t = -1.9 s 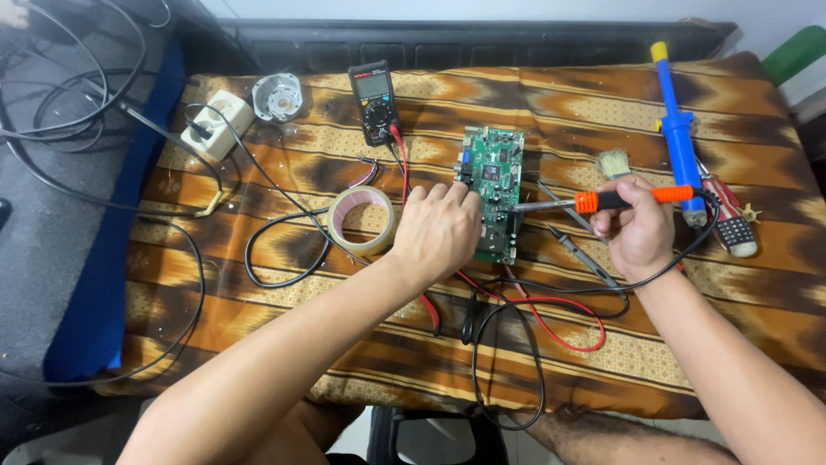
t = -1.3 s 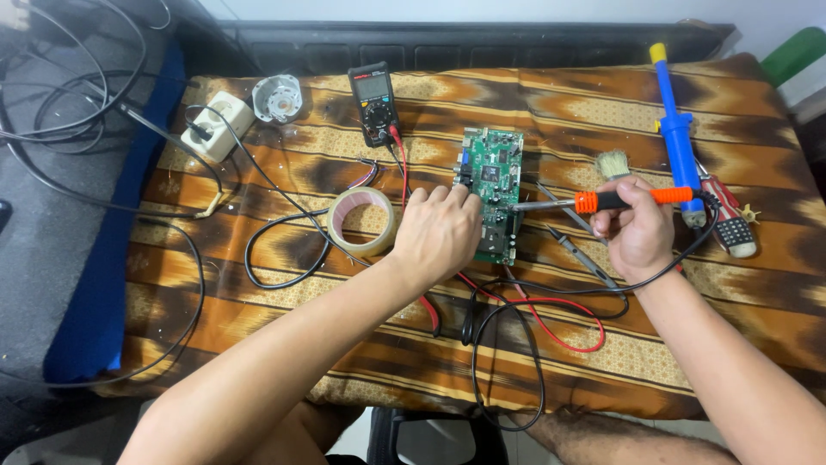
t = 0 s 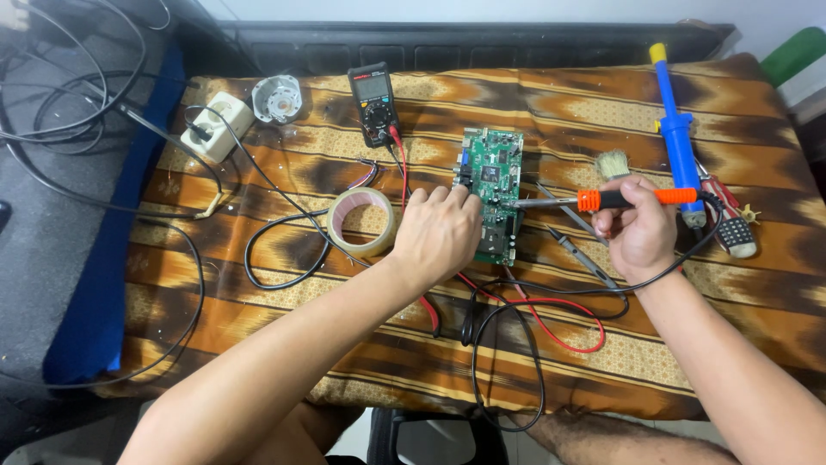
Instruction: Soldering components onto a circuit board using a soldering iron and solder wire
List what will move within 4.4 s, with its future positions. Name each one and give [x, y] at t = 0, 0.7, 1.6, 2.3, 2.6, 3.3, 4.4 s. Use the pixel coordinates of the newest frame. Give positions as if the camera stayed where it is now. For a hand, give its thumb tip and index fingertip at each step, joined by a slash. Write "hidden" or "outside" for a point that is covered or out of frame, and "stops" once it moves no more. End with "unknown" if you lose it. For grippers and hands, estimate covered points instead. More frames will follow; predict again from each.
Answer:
orange soldering iron: [605, 199] [668, 109] [583, 133] [535, 173] [535, 176] [544, 168] [532, 173]
blue spool of solder wire: hidden hidden [452, 197] [473, 217] [465, 225] [474, 211] [490, 217]
left hand: [478, 220]/[469, 213] [467, 207]/[452, 208] [472, 186]/[461, 187] [498, 210]/[494, 202] [478, 227]/[479, 208] [477, 212]/[477, 178] [474, 209]/[500, 188]
right hand: [628, 186]/[606, 185] [700, 104]/[679, 103] [572, 140]/[571, 121] [520, 179]/[519, 166] [524, 182]/[523, 172] [532, 176]/[543, 166] [521, 179]/[532, 167]

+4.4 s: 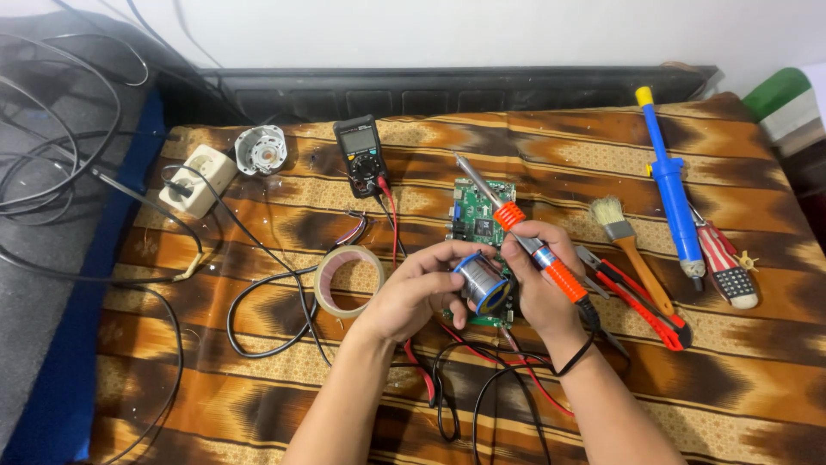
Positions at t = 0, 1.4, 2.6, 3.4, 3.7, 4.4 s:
orange soldering iron: [523, 232] [523, 244] [560, 214] [538, 199] [532, 198] [614, 211]
blue spool of solder wire: [481, 282] [453, 257] [438, 266] [426, 265] [428, 261] [418, 275]
left hand: [465, 276]/[491, 250] [468, 254]/[438, 254] [460, 266]/[462, 238] [452, 265]/[441, 259] [453, 261]/[443, 254] [445, 264]/[432, 267]
right hand: [511, 239]/[523, 227] [501, 254]/[514, 245] [535, 227]/[563, 210] [508, 230]/[526, 195] [505, 227]/[522, 195] [646, 207]/[629, 208]

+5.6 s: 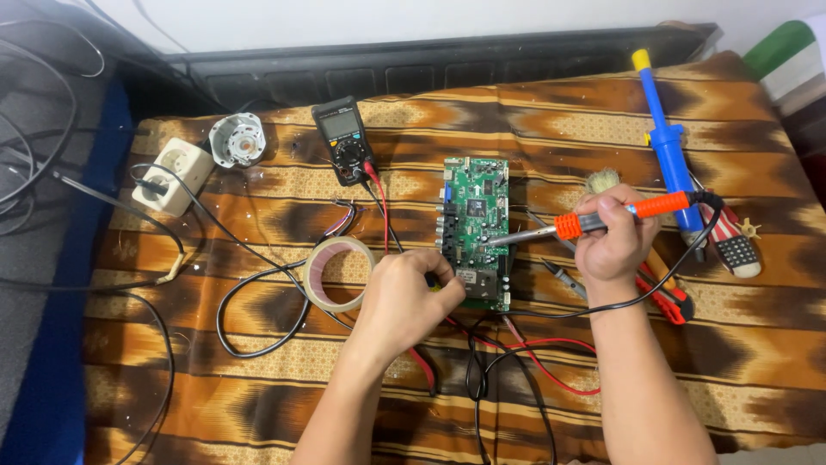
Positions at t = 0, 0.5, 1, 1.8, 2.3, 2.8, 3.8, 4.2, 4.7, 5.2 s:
orange soldering iron: [589, 222] [588, 224] [588, 226] [588, 227] [587, 228] [588, 228] [614, 221] [611, 231] [594, 237] [590, 240]
blue spool of solder wire: [432, 280] [432, 281] [433, 280] [434, 280] [436, 279] [436, 279] [417, 264] [426, 269] [431, 271] [432, 271]
left hand: [457, 284]/[449, 291] [456, 284]/[450, 289] [456, 283]/[450, 288] [458, 282]/[452, 287] [460, 281]/[453, 287] [461, 281]/[453, 286] [443, 253]/[439, 251] [451, 255]/[441, 261] stops
right hand: [603, 200]/[593, 216] [601, 203]/[595, 217] [603, 206]/[598, 220] [601, 209]/[595, 222] [600, 210]/[595, 223] [600, 210]/[595, 224] [646, 211]/[624, 211] [641, 228]/[622, 225] [614, 230]/[596, 226] [608, 238]/[588, 228]

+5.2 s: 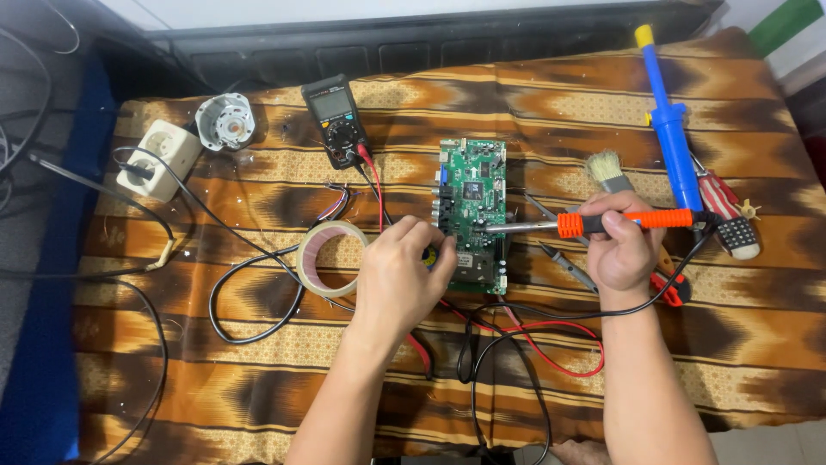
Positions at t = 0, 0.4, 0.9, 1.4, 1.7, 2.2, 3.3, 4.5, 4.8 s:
blue spool of solder wire: [429, 256] [434, 259] [436, 259] [437, 259] [439, 259] [441, 261] stops

